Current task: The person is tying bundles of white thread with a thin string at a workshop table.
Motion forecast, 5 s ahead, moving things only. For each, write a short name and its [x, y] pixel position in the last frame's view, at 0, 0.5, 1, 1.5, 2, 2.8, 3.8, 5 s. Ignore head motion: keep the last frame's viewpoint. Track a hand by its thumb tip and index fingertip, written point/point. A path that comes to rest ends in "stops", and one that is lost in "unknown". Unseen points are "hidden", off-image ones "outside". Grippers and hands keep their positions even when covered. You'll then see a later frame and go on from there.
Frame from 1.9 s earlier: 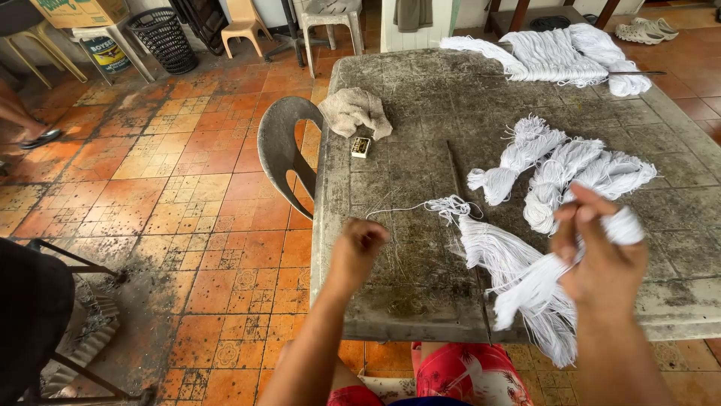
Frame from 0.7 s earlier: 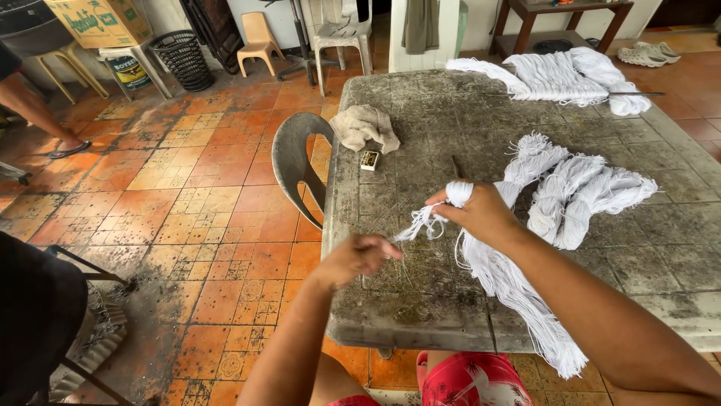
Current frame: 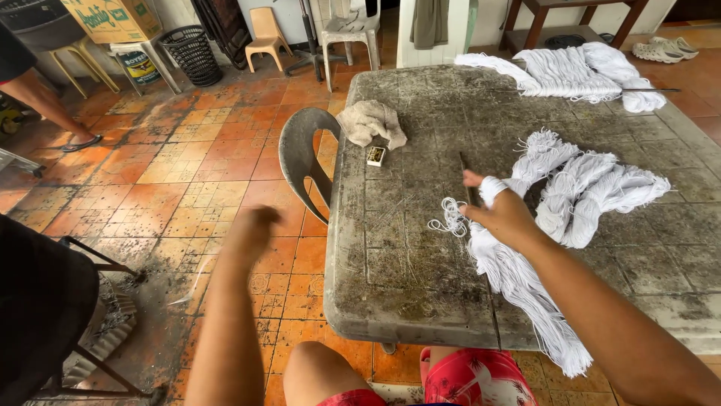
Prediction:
small bundle of white thread strands: [492, 194] [477, 251] [486, 259] [501, 257] [501, 260] [545, 253] [457, 311] [461, 287]
thin white string: [449, 218] [432, 243] [411, 265] [413, 248] [409, 272] [409, 252] [448, 210] [448, 210]
left hand: [266, 214]/[279, 218] [409, 235]/[413, 243] [361, 252]/[360, 252] [368, 257]/[364, 254] [347, 282]/[345, 281] [338, 260]/[335, 257] [453, 298]/[455, 287] [434, 273]/[437, 270]
right hand: [460, 217]/[464, 179] [451, 257]/[447, 254] [472, 272]/[472, 272] [486, 242]/[485, 246] [485, 262]/[487, 270] [505, 250]/[518, 228] [444, 288]/[437, 289] [466, 269]/[465, 283]

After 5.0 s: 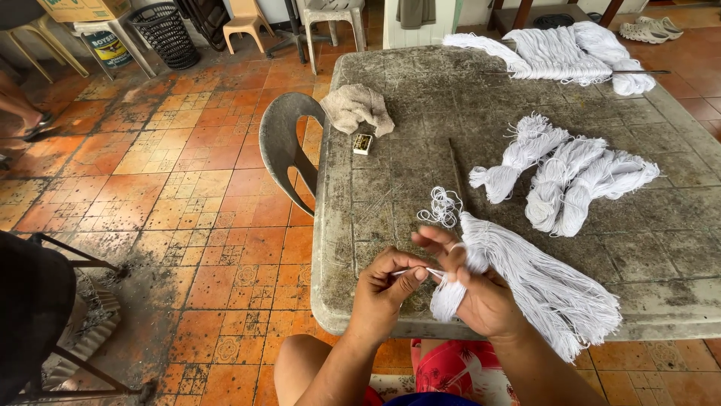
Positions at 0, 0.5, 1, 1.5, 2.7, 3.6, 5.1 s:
small bundle of white thread strands: [453, 288] [450, 280] [457, 279] [458, 279] [512, 208] [477, 200] [482, 215]
thin white string: [440, 208] [440, 208] [440, 208] [440, 208] [474, 203] [420, 191] [416, 218]
left hand: [424, 272]/[427, 268] [424, 272]/[421, 268] [433, 274]/[431, 278] [448, 279]/[445, 275] [486, 187]/[485, 183] [117, 162]/[117, 164] unknown
right hand: [459, 269]/[457, 283] [423, 333]/[417, 236] [448, 349]/[431, 230] [451, 348]/[425, 238] [473, 228]/[489, 183] [456, 183]/[456, 179] [458, 179]/[463, 169]

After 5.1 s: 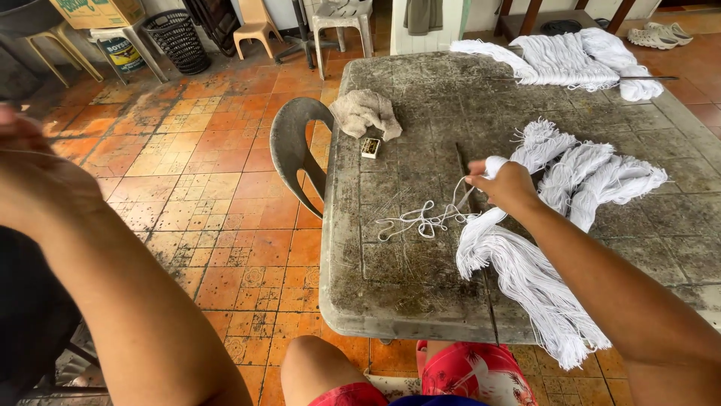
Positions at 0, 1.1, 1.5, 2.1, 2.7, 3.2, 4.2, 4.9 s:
small bundle of white thread strands: [491, 214] [488, 260] [494, 275] [494, 271] [523, 275] [464, 286] [453, 286] [459, 288]
right hand: [468, 179]/[473, 170] [470, 251]/[467, 249] [485, 251]/[482, 255] [471, 271]/[469, 263] [502, 260]/[500, 251] [427, 282]/[430, 274] [426, 282]/[424, 281] [436, 279]/[429, 278]

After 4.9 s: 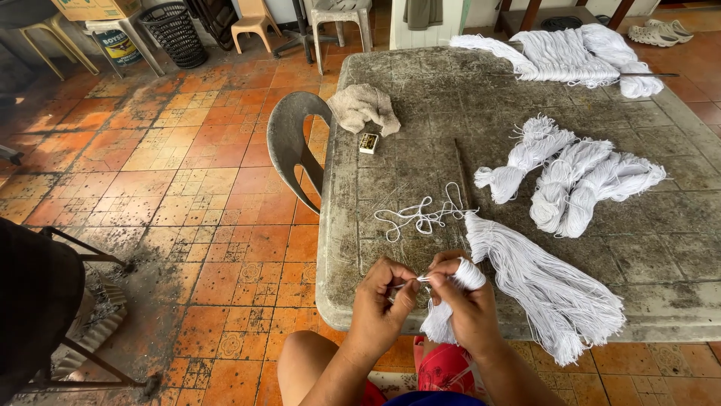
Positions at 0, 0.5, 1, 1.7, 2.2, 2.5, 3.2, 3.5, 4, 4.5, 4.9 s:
small bundle of white thread strands: [460, 288] [448, 303] [537, 241] [454, 250] [479, 272] [496, 310] [503, 324] [504, 323] [515, 317] [510, 313] [546, 324]
thin white string: [419, 215] [419, 215] [424, 214] [434, 221] [439, 244] [415, 255] [414, 253] [397, 214] stops
left hand: [415, 283]/[414, 287] [423, 280]/[426, 277] [394, 237]/[384, 231] [416, 253]/[410, 254] [418, 267]/[414, 270] [380, 258]/[380, 260] [368, 258]/[364, 259] [390, 223]/[392, 231] [411, 246]/[410, 252] [390, 237]/[389, 247] [400, 246]/[393, 224]
right hand: [437, 278]/[430, 277] [424, 329]/[422, 268] [502, 239]/[499, 217] [420, 262]/[419, 255] [476, 234]/[475, 240] [501, 270]/[499, 273] [524, 301]/[530, 314] [519, 307]/[517, 311] [522, 295]/[520, 300] [500, 297]/[495, 304] [567, 304]/[540, 291]

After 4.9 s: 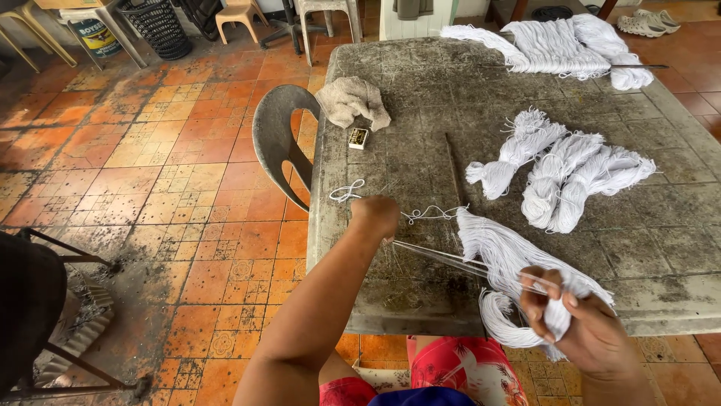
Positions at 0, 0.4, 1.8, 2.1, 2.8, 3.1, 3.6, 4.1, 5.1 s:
small bundle of white thread strands: [541, 321] [563, 291] [455, 282] [456, 282] [443, 299] [464, 304] [541, 287] [457, 273] [461, 280]
thin white string: [401, 213] [401, 213] [401, 213] [401, 213] [401, 213] [401, 213] [411, 215] [421, 241] [401, 259]
left hand: [392, 243]/[385, 219] [391, 227]/[395, 222] [408, 280]/[403, 279] [415, 291]/[412, 290] [411, 285]/[411, 282] [422, 287]/[424, 287] [400, 216]/[405, 210] [410, 256]/[415, 260] [387, 243]/[390, 251]
right hand: [562, 301]/[534, 288] [533, 276]/[541, 276] [423, 284]/[420, 281] [425, 280]/[422, 276] [452, 270]/[434, 266] [440, 334]/[435, 328] [525, 282]/[512, 249] [432, 268]/[422, 256] [438, 269]/[434, 267]

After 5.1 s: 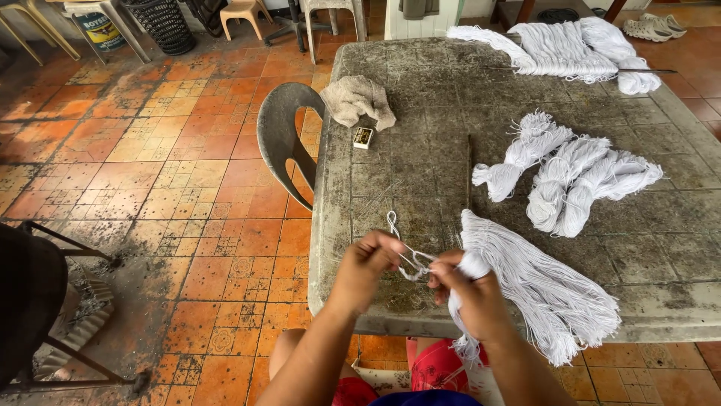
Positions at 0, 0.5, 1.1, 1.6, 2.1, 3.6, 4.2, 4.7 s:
small bundle of white thread strands: [466, 282] [680, 280] [504, 268] [515, 270] [462, 266] [478, 272] [522, 294] [530, 291]
thin white string: [411, 259] [259, 246] [438, 182] [439, 194] [435, 193] stops
left hand: [393, 243]/[396, 251] [172, 197]/[180, 191] [446, 208]/[469, 194] [415, 267]/[419, 271] [441, 271]/[436, 267] [408, 274]/[417, 281] [334, 256]/[330, 247] [342, 264]/[340, 264]
right hand: [444, 271]/[440, 269] outside [471, 272]/[464, 274] [488, 261]/[482, 262] [443, 278]/[445, 278] [447, 275]/[441, 264] [499, 264]/[493, 273] [517, 258]/[510, 262]

